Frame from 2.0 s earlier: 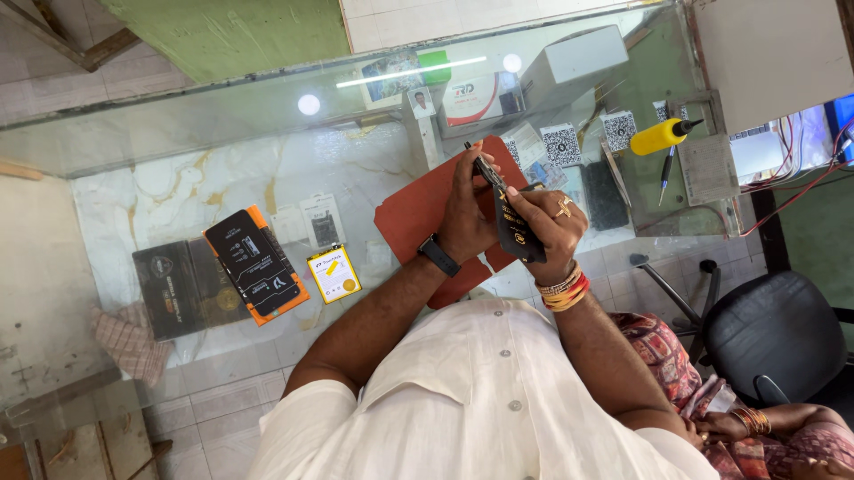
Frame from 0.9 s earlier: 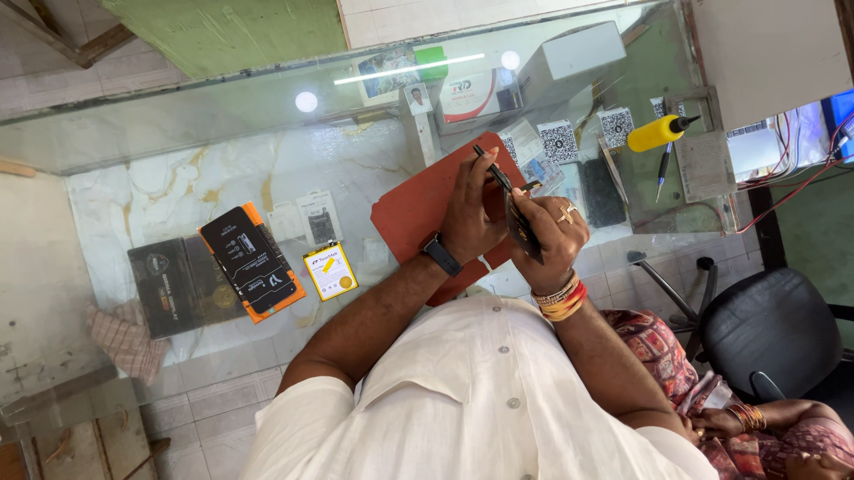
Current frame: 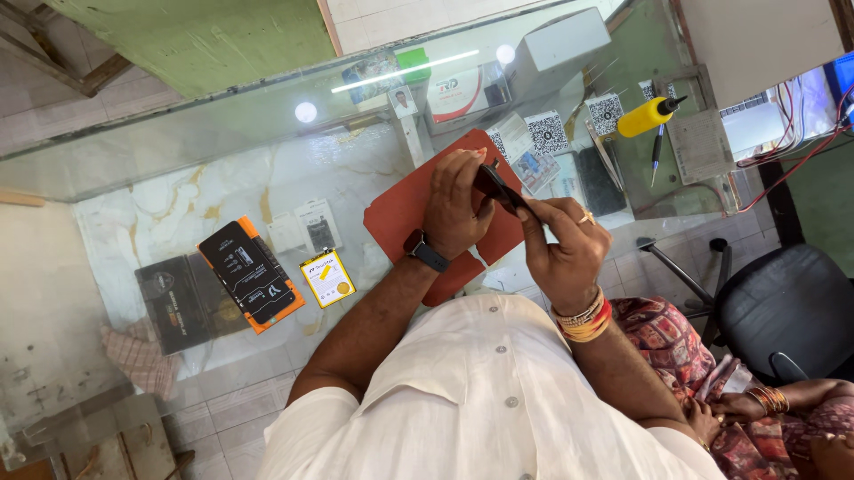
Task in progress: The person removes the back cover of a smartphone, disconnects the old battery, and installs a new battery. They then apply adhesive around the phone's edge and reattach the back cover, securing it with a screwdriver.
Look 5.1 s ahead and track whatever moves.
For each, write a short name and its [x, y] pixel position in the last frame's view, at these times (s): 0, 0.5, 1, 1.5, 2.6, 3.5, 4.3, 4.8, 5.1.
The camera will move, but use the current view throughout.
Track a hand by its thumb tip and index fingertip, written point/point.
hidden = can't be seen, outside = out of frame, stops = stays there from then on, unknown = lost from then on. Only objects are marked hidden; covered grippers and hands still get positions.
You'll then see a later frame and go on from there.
smartphone body frame: [494, 184] [493, 187] [499, 195] [498, 195] [494, 196] [481, 193] [482, 198] [495, 208] [496, 204]
phone display panel with yellow back: hidden hidden hidden hidden hidden [484, 191] [485, 197] [499, 208] [500, 204]
thin black prying card with gold print: [524, 208] [528, 208] [534, 211] [540, 217] [537, 217] [531, 227] [541, 227] [533, 219] [530, 212]
left hand: [488, 196]/[479, 155] [482, 195]/[488, 158] [485, 193]/[501, 170] [483, 193]/[507, 172] [488, 190]/[512, 184] [504, 204]/[525, 192] [478, 200]/[507, 191] [484, 201]/[504, 179] [483, 198]/[496, 173]
right hand: [524, 206]/[526, 199] [519, 206]/[520, 194] [531, 209]/[538, 204] [528, 207]/[534, 199] [531, 215]/[535, 208] [529, 215]/[532, 203] [548, 213]/[546, 203] [534, 209]/[528, 202] [528, 202]/[522, 195]

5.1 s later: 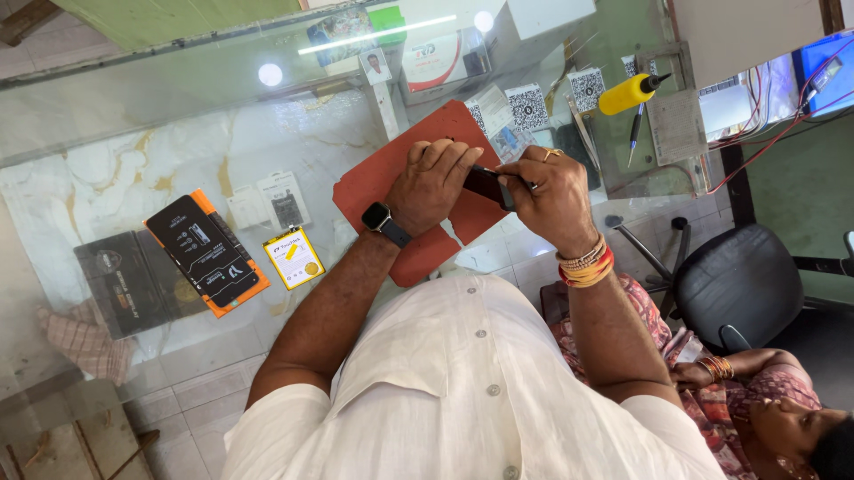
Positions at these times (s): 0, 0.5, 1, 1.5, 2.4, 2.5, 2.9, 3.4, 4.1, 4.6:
smartphone body frame: [474, 180] [469, 164] [469, 172] [459, 162] [477, 170] [479, 171] [481, 176] [488, 185] [464, 149] [474, 135]
phone display panel with yellow back: [478, 180] [473, 164] [471, 170] [462, 161] [480, 168] [482, 170] [485, 175] [492, 185] [477, 150] [486, 134]
thin black prying card with gold print: [508, 189] [507, 171] [499, 183] [480, 170] [524, 177] [527, 186] [509, 197] [517, 203] [488, 194] [510, 183]
left hand: [460, 173]/[475, 147] [450, 186]/[458, 130] [449, 144]/[467, 147] [433, 138]/[470, 127] [453, 139]/[460, 142] [451, 137]/[459, 142] [477, 174]/[470, 172] [494, 179]/[482, 171] [457, 169]/[469, 138] [464, 170]/[488, 88]
right hand: [507, 179]/[501, 171] [503, 171]/[502, 162] [498, 184]/[495, 178] [484, 171]/[480, 166] [534, 184]/[529, 173] [539, 188]/[529, 176] [534, 196]/[513, 184] [509, 207]/[516, 196] [500, 176]/[499, 167] [510, 176]/[508, 168]

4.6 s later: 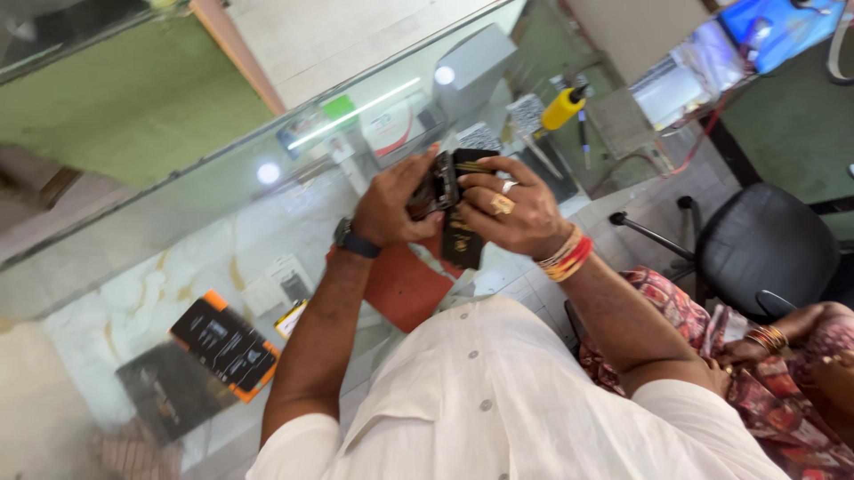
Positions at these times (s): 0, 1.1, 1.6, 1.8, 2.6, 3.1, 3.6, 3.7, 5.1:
smartphone body frame: [435, 185] [395, 204] [391, 232] [388, 238] [394, 243] [403, 241] [403, 239] [403, 238] [356, 179]
phone display panel with yellow back: [446, 181] [403, 201] [399, 225] [401, 227] [412, 231] [427, 227] [431, 223] [430, 223] [377, 173]
thin black prying card with gold print: [466, 220] [500, 167] stops
left hand: [437, 216]/[434, 143] [417, 220]/[381, 180] [410, 248]/[379, 206] [406, 254]/[372, 213] [424, 261]/[390, 210] [432, 259]/[396, 208] [434, 256]/[398, 207] [434, 256]/[398, 206] [365, 178]/[369, 154]
right hand: [470, 213]/[465, 207] [455, 208]/[460, 146] [419, 255]/[388, 201] [419, 257]/[387, 205] [424, 259]/[397, 212] [431, 258]/[407, 208] [431, 259]/[408, 208] [431, 259]/[408, 207] [396, 209]/[394, 154]

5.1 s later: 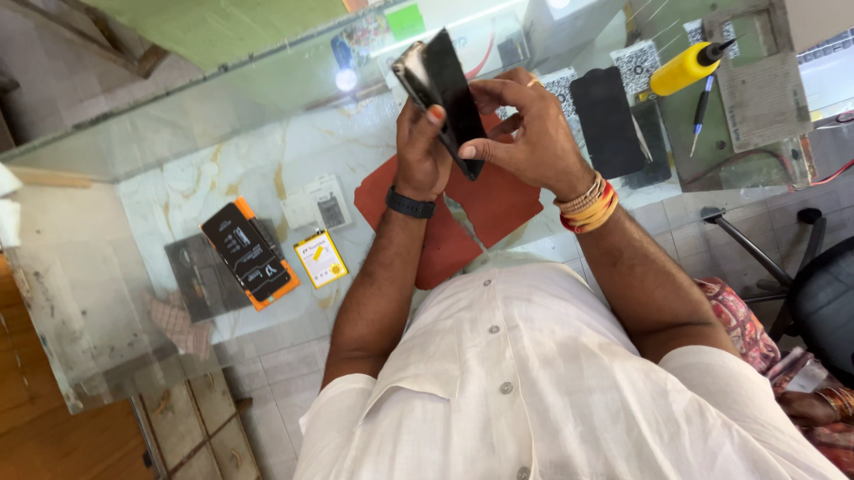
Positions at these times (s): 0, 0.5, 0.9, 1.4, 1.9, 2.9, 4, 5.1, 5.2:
smartphone body frame: [427, 104] [402, 101] [400, 103] [406, 103] [399, 94] [384, 99] [381, 101] [391, 105] [390, 106]
phone display panel with yellow back: [451, 101] [412, 98] [410, 101] [420, 100] [415, 91] [402, 89] stops
yellow squeeze bottle with black nozzle: [685, 68] [685, 68] [685, 68] [689, 59] [494, 176] [474, 192] [464, 196] [464, 204] [462, 205]
left hand: [436, 104]/[448, 77] [373, 94]/[415, 58] [372, 93]/[414, 56] [384, 87]/[425, 67] [383, 78]/[423, 63] [385, 96]/[398, 70] [379, 99]/[399, 72] [361, 99]/[413, 69] [360, 99]/[412, 69]
right hand: [462, 148]/[476, 82] [712, 88]/[786, 67] [664, 70]/[784, 24] [667, 73]/[721, 42] [507, 186]/[511, 140] [490, 197]/[495, 157] [488, 198]/[494, 160] [494, 205]/[496, 164] [493, 207]/[495, 166]

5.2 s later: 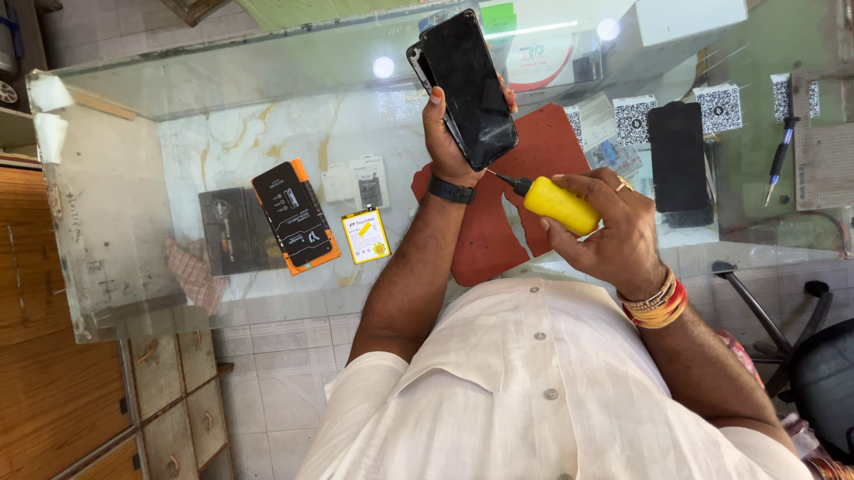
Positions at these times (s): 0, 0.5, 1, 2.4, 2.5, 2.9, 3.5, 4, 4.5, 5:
smartphone body frame: [458, 99] [453, 99] [449, 99] [459, 97] [460, 98] [467, 99] [486, 109] [513, 119] [546, 142] [550, 147]
phone display panel with yellow back: [468, 88] [463, 92] [458, 94] [464, 92] [466, 93] [471, 94] [508, 109] [537, 140] [578, 147] [601, 161]
yellow squeeze bottle with black nozzle: [559, 205] [566, 199] [577, 196] [580, 198] [582, 198] [584, 198] [760, 139] [767, 113] [774, 112] [774, 112]
left hand: [430, 86]/[488, 67] [426, 92]/[479, 59] [421, 92]/[474, 54] [423, 87]/[483, 70] [427, 86]/[488, 66] [433, 83]/[494, 60] [490, 111]/[505, 85] [552, 155]/[530, 94] [571, 187]/[556, 112] [570, 202]/[566, 112]
right hand: [546, 217]/[559, 177] [550, 209]/[566, 172] [558, 205]/[578, 168] [561, 207]/[581, 172] [564, 207]/[583, 171] [565, 207]/[585, 171] [732, 144]/[776, 122] [737, 109]/[796, 100] [679, 151]/[751, 120] [560, 198]/[605, 128]

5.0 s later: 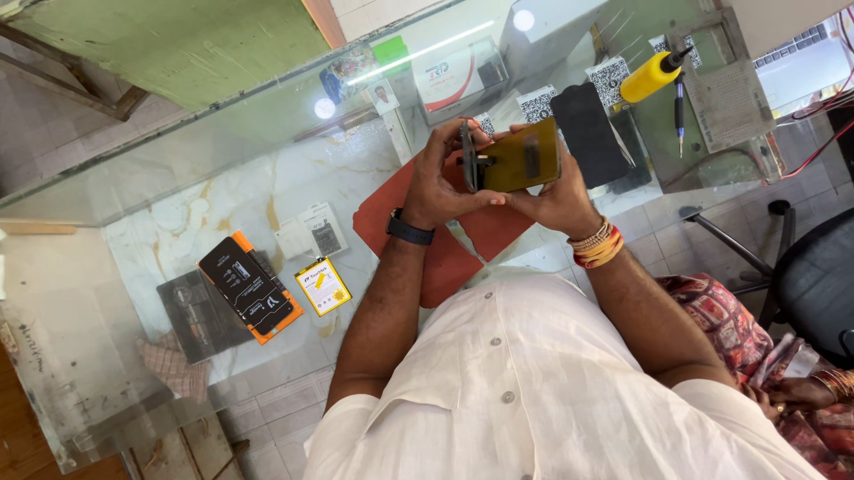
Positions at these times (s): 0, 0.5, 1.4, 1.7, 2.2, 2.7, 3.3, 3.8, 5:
smartphone body frame: [468, 157] [461, 156] [456, 153] [452, 150] [443, 147] [446, 149] [442, 150] [409, 142] [415, 144]
phone display panel with yellow back: [519, 157] [530, 158] [537, 154] [541, 154] [537, 168] [542, 171] [549, 174] [571, 130] [566, 141]
left hand: [503, 202]/[472, 123] [483, 213]/[465, 117] [481, 198]/[461, 110] [475, 190]/[455, 108] [476, 181]/[443, 104] [478, 185]/[445, 103] [474, 184]/[441, 105] [402, 155]/[412, 94] [392, 138]/[424, 97]
right hand: [494, 201]/[513, 128] [503, 204]/[524, 125] [512, 196]/[526, 122] [514, 196]/[529, 121] [503, 208]/[529, 137] [507, 211]/[534, 141] [513, 213]/[543, 143] [580, 149]/[554, 114] [576, 142]/[583, 133]

